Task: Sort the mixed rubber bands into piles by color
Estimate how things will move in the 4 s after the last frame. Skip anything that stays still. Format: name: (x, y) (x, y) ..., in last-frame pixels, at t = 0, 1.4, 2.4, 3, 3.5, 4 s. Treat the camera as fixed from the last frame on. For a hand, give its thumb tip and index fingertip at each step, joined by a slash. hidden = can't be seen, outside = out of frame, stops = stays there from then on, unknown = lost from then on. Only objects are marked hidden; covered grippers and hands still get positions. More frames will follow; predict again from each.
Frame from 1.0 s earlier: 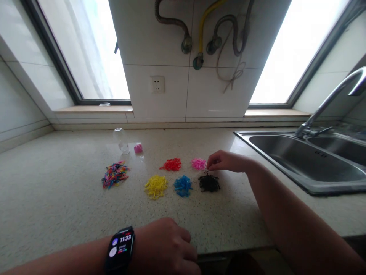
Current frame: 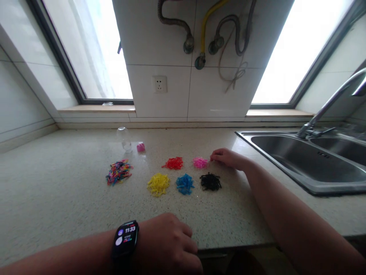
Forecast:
black rubber band: hidden (124, 171) (202, 186) hidden hidden hidden
left hand: outside/(195, 271) (121, 174)/(119, 174) (198, 183)/(196, 184) (219, 176)/(215, 179) (218, 227)/(224, 222) (208, 272)/(205, 268)

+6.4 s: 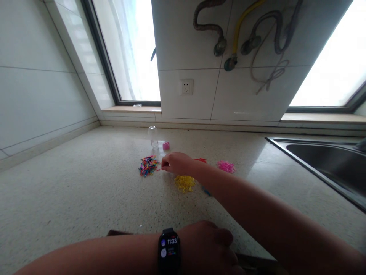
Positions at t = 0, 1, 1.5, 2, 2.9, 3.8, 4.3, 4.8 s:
red rubber band: (160, 170) (214, 161) (215, 158) hidden hidden hidden hidden hidden
left hand: outside/(230, 272) outside/(226, 272) outside/(225, 271) (231, 274)/(226, 271) (232, 273)/(225, 271) (154, 152)/(154, 152) (152, 156)/(150, 157) (152, 156)/(150, 157)
right hand: (164, 169)/(164, 169) (216, 162)/(218, 161) (217, 161)/(219, 159) (214, 167)/(205, 161) (233, 156)/(222, 152) (231, 156)/(225, 156) stops

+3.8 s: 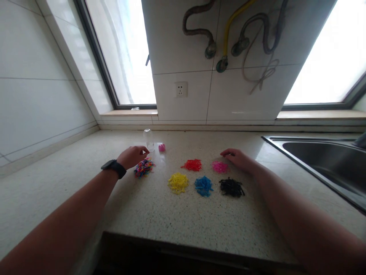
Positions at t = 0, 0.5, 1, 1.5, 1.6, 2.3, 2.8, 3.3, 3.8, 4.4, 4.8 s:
pink rubber band: hidden hidden hidden hidden hidden hidden hidden hidden (155, 152) (182, 164) (195, 172)
left hand: (149, 154)/(149, 154) (148, 158)/(146, 159) (147, 158)/(146, 159) (148, 156)/(147, 157) (148, 156)/(147, 157) (148, 157)/(147, 158) (149, 158)/(147, 159) (148, 156)/(146, 158) (155, 152)/(153, 155) (182, 163)/(179, 167) (193, 174)/(190, 179)
right hand: (226, 156)/(220, 156) (225, 156)/(220, 156) (225, 156)/(220, 156) (225, 156)/(220, 156) (225, 156)/(220, 156) (225, 156)/(220, 156) (225, 156)/(220, 156) (225, 157)/(220, 157) (225, 157)/(220, 156) (220, 154)/(216, 153) (198, 172)/(197, 170)

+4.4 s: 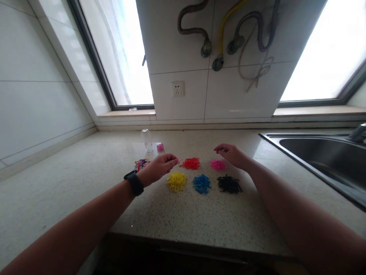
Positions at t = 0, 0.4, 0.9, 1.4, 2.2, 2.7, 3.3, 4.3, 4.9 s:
pink rubber band: (180, 163) (192, 170) (204, 160) (218, 161) hidden hidden hidden hidden hidden
pink rubber band: hidden hidden hidden hidden (191, 180) (216, 163) hidden hidden hidden
left hand: (180, 161)/(177, 166) (191, 172)/(188, 178) (191, 174)/(188, 180) (191, 176)/(188, 180) (192, 179)/(191, 179) (216, 166)/(214, 166) (222, 164)/(225, 164) outside/(220, 274) outside/(221, 274)
right hand: (218, 152)/(214, 152) (196, 170)/(195, 168) (206, 160)/(207, 162) (221, 161)/(221, 163) (221, 152)/(220, 155) (220, 152)/(219, 155) (221, 152)/(220, 155) (220, 152)/(220, 154) (168, 159)/(166, 159)

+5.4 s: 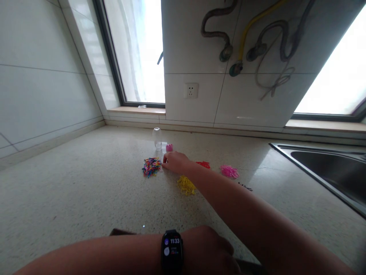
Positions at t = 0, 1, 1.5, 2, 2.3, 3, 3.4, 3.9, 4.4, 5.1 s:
pink rubber band: (162, 164) (218, 160) (237, 170) hidden hidden hidden hidden hidden hidden hidden
red rubber band: hidden hidden hidden hidden hidden hidden (154, 156) (179, 154) (196, 168) hidden
left hand: outside outside outside outside (197, 184)/(201, 186) (154, 157)/(152, 158) (155, 155)/(153, 156) (180, 155)/(178, 155) (196, 168)/(195, 165) (196, 173)/(198, 165)
right hand: (163, 165)/(165, 164) (219, 159)/(219, 161) (237, 168)/(238, 170) stops

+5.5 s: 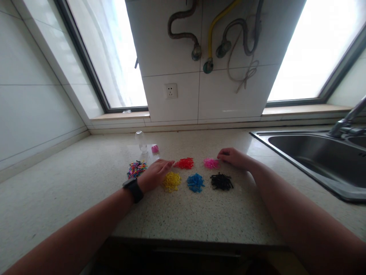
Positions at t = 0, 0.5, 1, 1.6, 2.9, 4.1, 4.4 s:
pink rubber band: hidden hidden hidden hidden (177, 160) (212, 157) (208, 159)
left hand: (172, 164)/(177, 164) (193, 196)/(185, 204) (208, 249)/(189, 244) (205, 249)/(186, 243) (205, 251)/(187, 244) (204, 245)/(185, 240) (204, 245)/(184, 240)
right hand: (218, 157)/(219, 160) (217, 157)/(219, 160) (217, 157)/(219, 160) (194, 152)/(190, 150) (181, 161)/(178, 162) (214, 156)/(212, 156) (211, 157)/(209, 156)

